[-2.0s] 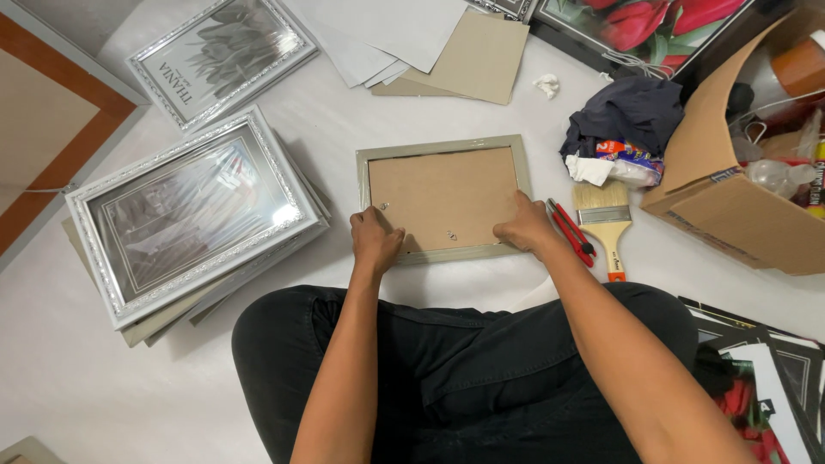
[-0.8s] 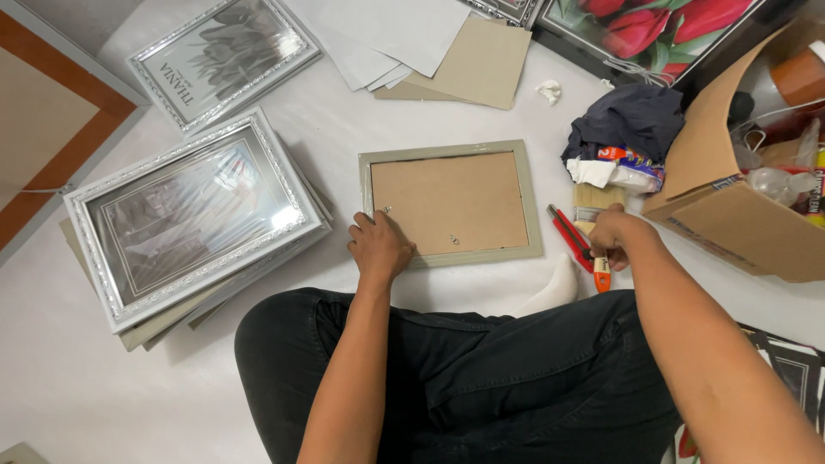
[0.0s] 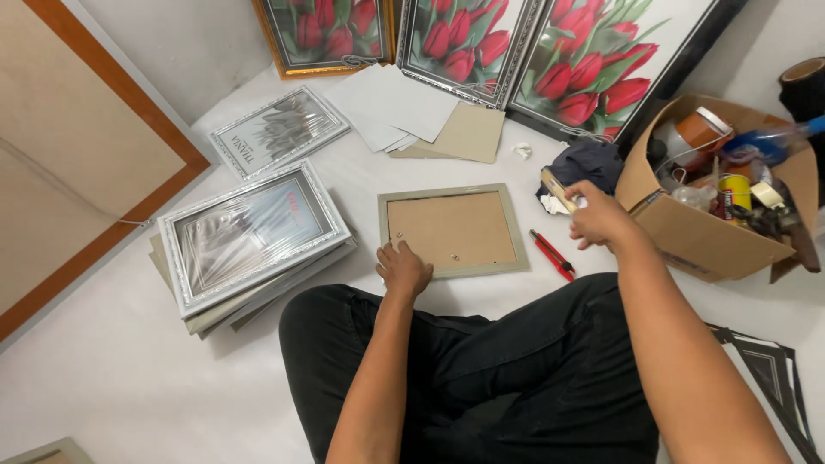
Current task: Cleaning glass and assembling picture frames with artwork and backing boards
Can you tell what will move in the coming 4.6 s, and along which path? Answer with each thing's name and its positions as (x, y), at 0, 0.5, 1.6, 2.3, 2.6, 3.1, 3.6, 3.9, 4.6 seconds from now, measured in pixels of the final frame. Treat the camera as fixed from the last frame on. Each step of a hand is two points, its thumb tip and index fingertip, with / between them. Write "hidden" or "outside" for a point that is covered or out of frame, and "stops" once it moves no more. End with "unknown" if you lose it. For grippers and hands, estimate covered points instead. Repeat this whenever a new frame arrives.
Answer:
paintbrush with orange-tipped handle: (562, 195) (518, 130) (444, 219) (454, 224) (512, 216) (505, 202) (429, 233) (419, 198) (482, 201)
left hand: (431, 267)/(404, 246) (447, 278)/(424, 265) (384, 260)/(366, 254) (392, 260)/(373, 255) (393, 261)/(373, 256) (394, 260)/(373, 256) (390, 262)/(374, 256) (386, 260)/(373, 254) (386, 256)/(378, 252)
right hand: (579, 219)/(569, 196) (526, 175)/(496, 160) (443, 230)/(438, 218) (460, 232)/(451, 226) (512, 218)/(515, 220) (500, 190)/(510, 200) (437, 236)/(427, 233) (425, 206)/(419, 199) (482, 207)/(476, 201)

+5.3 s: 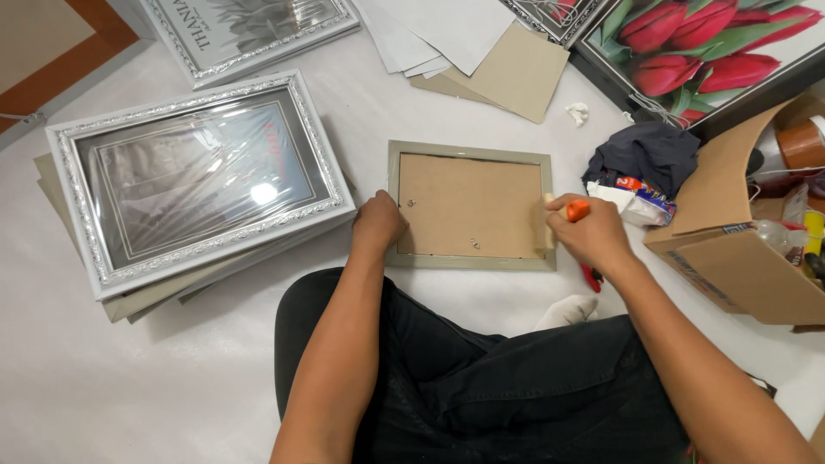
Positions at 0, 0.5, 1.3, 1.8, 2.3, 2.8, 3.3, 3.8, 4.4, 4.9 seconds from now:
small picture frame with brown backing board: (470, 206) (467, 209) (471, 209) (472, 207) (475, 205) (474, 205) (515, 182) (544, 169) (557, 148) (559, 113)
paintbrush with orange-tipped handle: (556, 217) (424, 159) (567, 192) (595, 203) (625, 235) (632, 231) stops
dark navy cloth: (643, 156) (643, 156) (643, 156) (643, 156) (643, 156) (643, 156) (643, 156) (643, 156) (643, 156) (631, 135)
left hand: (395, 222)/(384, 211) (388, 221)/(381, 213) (389, 222)/(383, 213) (396, 224)/(381, 212) (404, 220)/(383, 208) (404, 219)/(383, 208) (434, 207)/(415, 205) (517, 182)/(469, 167) (617, 188)/(573, 127) (589, 130)/(545, 67)
right hand: (553, 222)/(548, 209) (427, 158)/(426, 152) (568, 196)/(561, 183) (591, 223)/(582, 220) (619, 257)/(599, 248) (537, 204)/(549, 205) (583, 181)/(596, 168) (626, 158)/(618, 141) (614, 123)/(618, 104) (626, 149)/(662, 127)

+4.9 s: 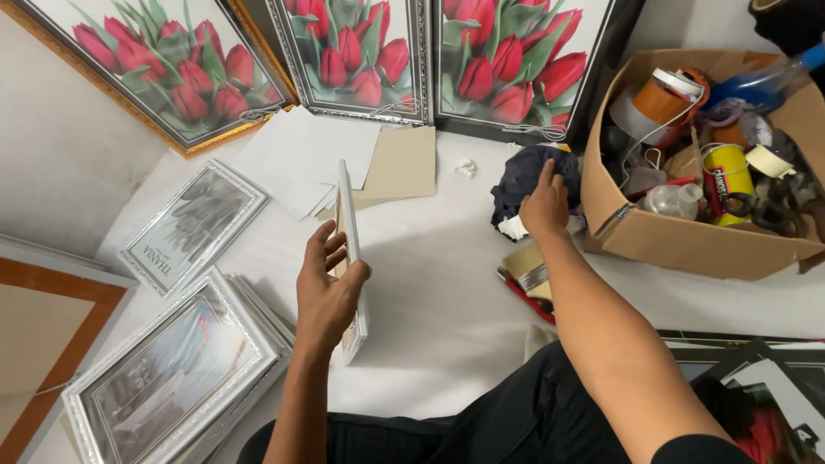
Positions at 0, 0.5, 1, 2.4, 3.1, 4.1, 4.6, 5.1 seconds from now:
small picture frame with brown backing board: (349, 258) (308, 276) (301, 278) (237, 277) (242, 287) stops
dark navy cloth: (531, 180) (480, 157) (333, 328) (318, 251) (273, 329) (294, 275) (323, 269) (285, 323)
left hand: (367, 267)/(333, 223) (309, 277)/(300, 238) (299, 284)/(293, 245) (238, 312)/(238, 254) (246, 313)/(244, 261) (252, 305)/(249, 250) (246, 305)/(246, 251) (249, 312)/(245, 258)
right hand: (530, 197)/(552, 164) (507, 165)/(508, 155) (337, 359)/(334, 328) (328, 237)/(320, 242) (289, 361)/(270, 327) (297, 299)/(299, 276) (325, 275)/(318, 263) (300, 344)/(290, 320)

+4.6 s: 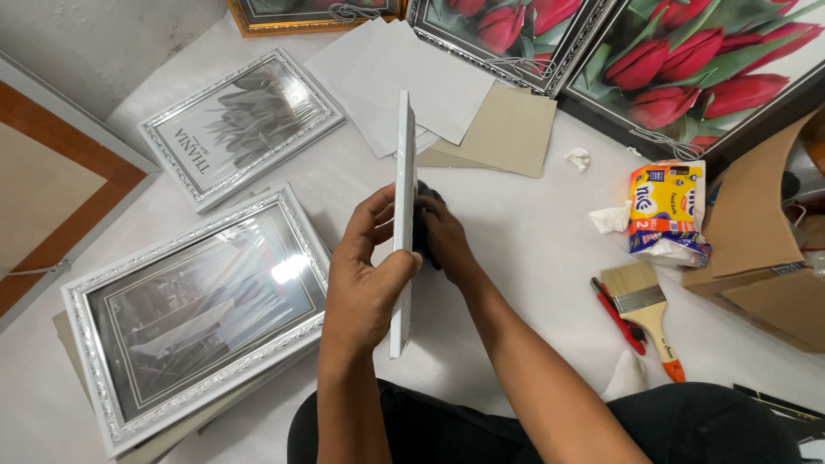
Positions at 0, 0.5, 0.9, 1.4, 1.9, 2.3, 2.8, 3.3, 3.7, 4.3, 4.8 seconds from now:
small picture frame with brown backing board: (404, 223) (410, 231) (385, 233) (437, 229) (514, 266) (497, 264) (471, 271) (471, 267) (469, 269) (468, 269) (452, 267)
dark navy cloth: (427, 222) (431, 291) (430, 359) (599, 255) (649, 233) (649, 233) (649, 233) (629, 237) (717, 151) (481, 241) (493, 264)
left hand: (416, 262)/(405, 185) (416, 271)/(408, 195) (380, 263)/(377, 192) (460, 252)/(435, 205) (424, 258)/(394, 252) (427, 265)/(402, 278) (527, 346)/(536, 269) (517, 329)/(528, 264) (510, 332)/(517, 277) (474, 270)/(456, 240) (490, 279)/(495, 261)
right hand: (421, 228)/(410, 211) (429, 315)/(413, 280) (445, 360)/(421, 338) (590, 233)/(577, 212) (594, 253)/(590, 251) (568, 260)/(571, 255) (552, 264)/(552, 251) (588, 272)/(602, 244) (654, 198)/(689, 164) (532, 266)/(522, 251) (526, 296)/(524, 294)

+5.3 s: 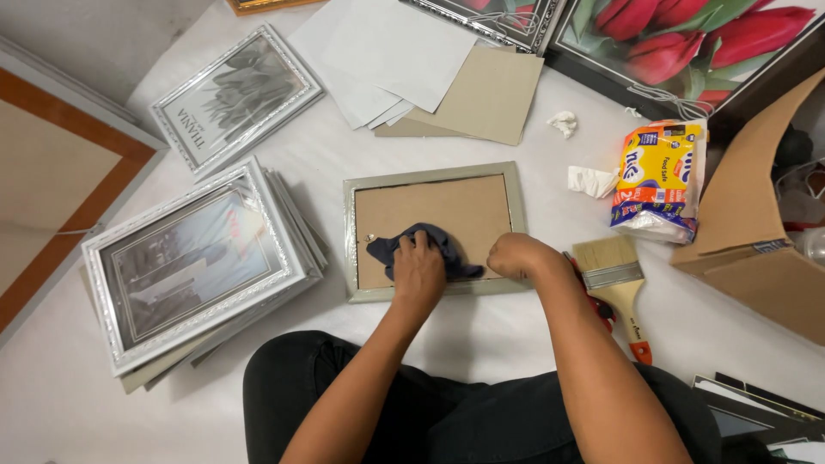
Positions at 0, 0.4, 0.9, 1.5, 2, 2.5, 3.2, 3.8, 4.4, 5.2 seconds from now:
small picture frame with brown backing board: (434, 229) (428, 230) (435, 227) (434, 228) (441, 232) (441, 232) (450, 222) (469, 220) (479, 214) (502, 212)
dark navy cloth: (423, 251) (339, 217) (350, 188) (480, 151) (523, 206) (452, 319) (637, 238) (712, 243) stops
left hand: (433, 260)/(429, 251) (330, 227)/(323, 208) (340, 193)/(342, 192) (493, 172)/(488, 171) (523, 249)/(520, 245) (423, 320)/(431, 303) (410, 288)/(409, 253) (420, 269)/(379, 247) (410, 262)/(376, 247) (453, 248)/(413, 224)
right hand: (495, 264)/(503, 268) (480, 266)/(496, 266) (477, 264)/(499, 267) (484, 266)/(494, 267) (566, 174)/(557, 182) (523, 220)/(522, 211) (603, 198)/(683, 153) (540, 231)/(553, 250) (545, 218)/(564, 214) (598, 199)/(565, 207)

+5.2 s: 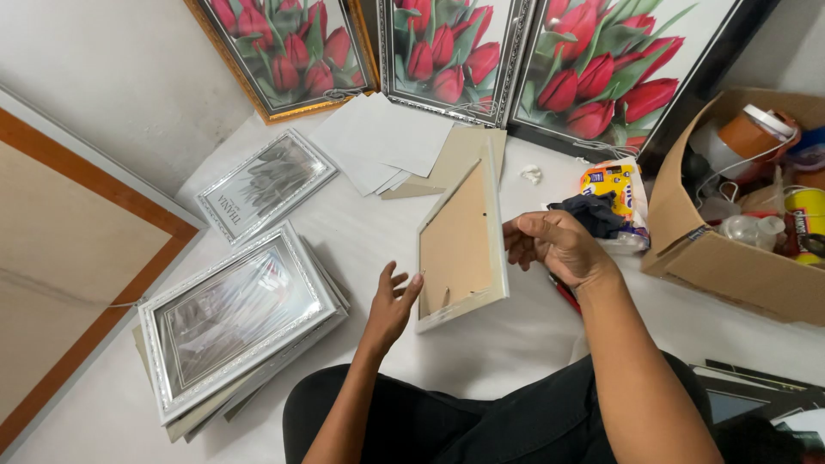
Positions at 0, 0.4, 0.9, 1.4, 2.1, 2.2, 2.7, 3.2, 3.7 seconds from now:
small picture frame with brown backing board: (462, 242) (431, 226) (414, 225) (411, 226) (407, 226) (407, 225) (413, 224) (411, 220) (392, 223)
paintbrush with orange-tipped handle: (566, 286) (566, 286) (592, 285) (570, 235) (469, 232) (482, 219) (475, 181) (464, 182) (453, 227)
left hand: (424, 268)/(395, 262) (450, 228)/(426, 196) (428, 226)/(409, 193) (418, 227)/(414, 192) (417, 226)/(404, 192) (416, 225)/(403, 192) (430, 231)/(412, 196) (421, 235)/(407, 196) (389, 232)/(385, 198)
right hand: (522, 218)/(504, 230) (480, 251)/(469, 234) (597, 317)/(614, 306) (623, 273)/(583, 233) (503, 198)/(485, 203) (519, 186)/(502, 191) (505, 156)/(491, 162) (489, 184)/(480, 173) (485, 202)/(473, 201)

